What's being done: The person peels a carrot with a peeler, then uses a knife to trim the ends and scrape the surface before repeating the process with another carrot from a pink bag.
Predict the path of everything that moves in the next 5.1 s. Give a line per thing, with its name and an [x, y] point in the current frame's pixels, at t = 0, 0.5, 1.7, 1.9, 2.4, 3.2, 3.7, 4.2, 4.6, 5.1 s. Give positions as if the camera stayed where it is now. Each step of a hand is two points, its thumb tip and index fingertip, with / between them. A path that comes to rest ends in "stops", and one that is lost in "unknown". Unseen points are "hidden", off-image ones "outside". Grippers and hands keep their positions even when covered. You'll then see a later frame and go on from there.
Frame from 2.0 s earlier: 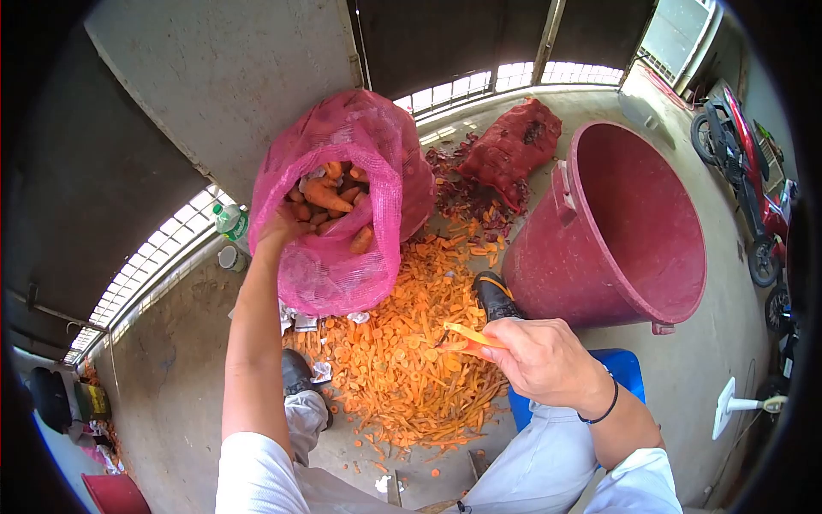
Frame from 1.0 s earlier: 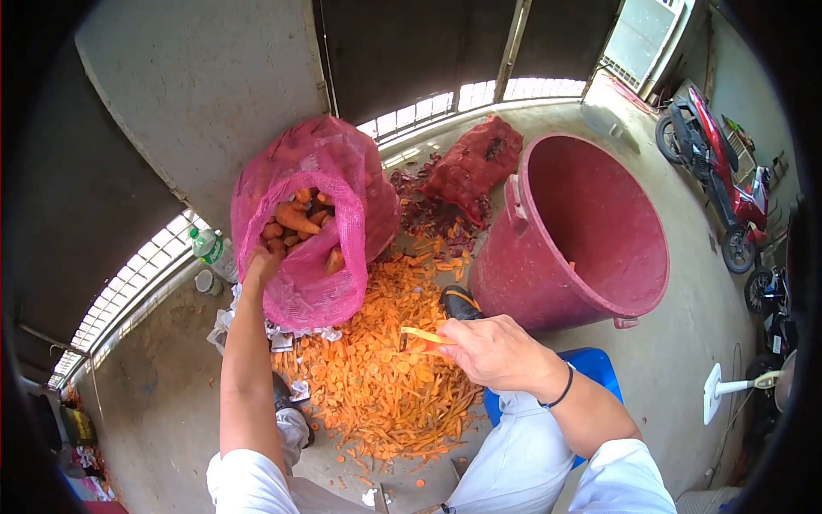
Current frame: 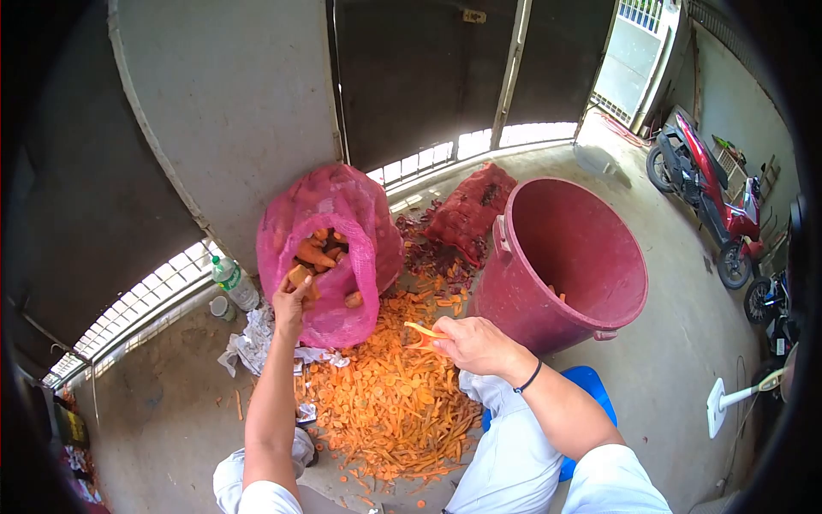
short thick carrot: [302, 281] [302, 350] [320, 384] [320, 389] [318, 393] [336, 415] [328, 395] [315, 394] [330, 405] [325, 396]
orange Y-shaped peeler: [428, 335] [399, 332] [344, 378] [344, 382] [356, 372] [411, 309] [348, 391] [380, 336] [368, 355] [350, 394]
left hand: [310, 278]/[303, 270] [267, 335]/[296, 322] [305, 360]/[326, 365] [305, 371]/[325, 369] [302, 371]/[332, 374] [320, 387]/[344, 389] [309, 376]/[332, 382] [298, 377]/[324, 384] [312, 385]/[335, 388] [309, 375]/[335, 376]
right hand: [437, 344]/[441, 334] [410, 334]/[400, 323] [358, 371]/[356, 355] [363, 370]/[357, 355] [371, 363]/[368, 347] [416, 301]/[420, 291] [360, 380]/[359, 365] [395, 325]/[397, 315] [384, 342]/[386, 333] [365, 383]/[362, 370]

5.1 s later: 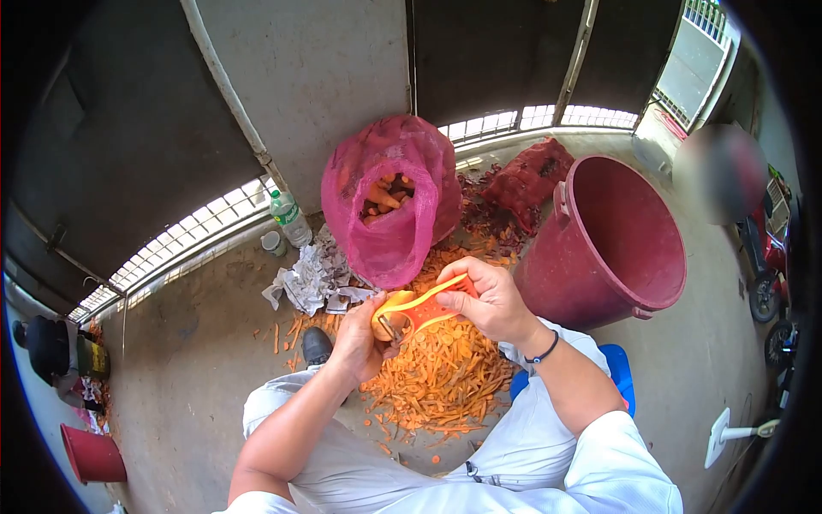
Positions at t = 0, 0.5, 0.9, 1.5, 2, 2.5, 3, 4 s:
short thick carrot: [390, 316] [396, 325] [383, 319] [394, 321] [383, 320] [393, 334] [393, 331] [393, 327]
orange Y-shaped peeler: [424, 308] [442, 274] [426, 300] [419, 316] [420, 308] [458, 265] [430, 292] [416, 322]
left hand: [379, 292]/[403, 298] [385, 304]/[404, 298] [371, 298]/[393, 303] [379, 300]/[399, 305] [372, 300]/[393, 308] [385, 311]/[406, 311] [380, 305]/[400, 306] [377, 311]/[396, 306]
right hand: [441, 298]/[439, 286] [460, 263]/[459, 253] [438, 291]/[438, 277] [439, 302]/[437, 287] [436, 300]/[435, 286] [466, 257]/[468, 247] [446, 281]/[444, 267] [430, 309]/[429, 295]

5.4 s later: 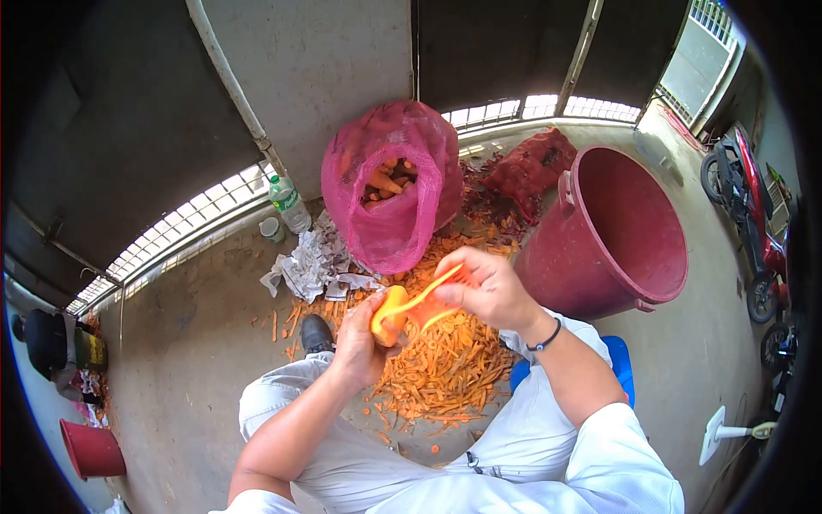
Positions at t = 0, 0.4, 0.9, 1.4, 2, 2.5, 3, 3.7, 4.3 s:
orange Y-shaped peeler: [425, 301] [418, 313] [476, 237] [417, 310] [439, 280] [416, 311] [432, 290] [443, 282] [487, 246]
right hand: [439, 293]/[436, 275] [436, 305]/[434, 287] [492, 225]/[494, 217] [435, 300]/[435, 285] [455, 268]/[457, 253] [433, 302]/[433, 287] [444, 280]/[444, 262] [460, 272]/[460, 257] [500, 233]/[502, 222]

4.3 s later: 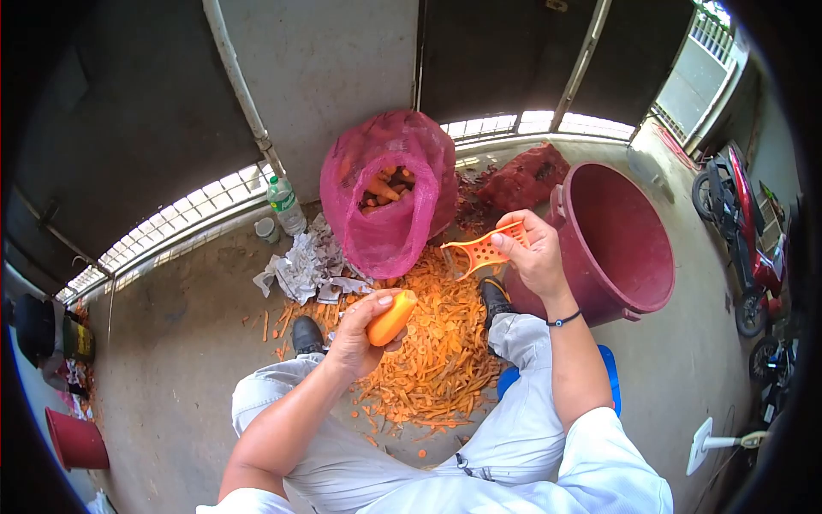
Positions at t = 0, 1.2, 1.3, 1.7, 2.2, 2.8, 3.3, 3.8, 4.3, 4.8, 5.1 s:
short thick carrot: [390, 317] [375, 315] [382, 315] [407, 326] [406, 324] [395, 323] [387, 342] [412, 335] [397, 319] [417, 333] [423, 337]
orange Y-shaped peeler: [484, 249] [575, 398] stops
small knife with pink-red handle: hidden [594, 383] [596, 380] [594, 375] [543, 340] [419, 340] [481, 288] [436, 309] [463, 295] [459, 293] [452, 319]
left hand: [385, 300]/[401, 293] [347, 281]/[384, 302] [360, 285]/[391, 301] [426, 351]/[424, 305] [427, 346]/[415, 322] [411, 334]/[389, 317] [406, 342]/[386, 327] [428, 364]/[425, 324] [383, 308]/[405, 306] [399, 339]/[426, 320] [416, 351]/[423, 320]
right hand: [497, 239]/[498, 229] [594, 385]/[597, 389] [598, 381]/[603, 384] [593, 389]/[602, 381] [535, 351]/[541, 329] [427, 358]/[439, 340] [485, 296]/[485, 295] [424, 343]/[429, 315] [442, 317]/[445, 312] [440, 319]/[440, 304] [435, 335]/[427, 319]

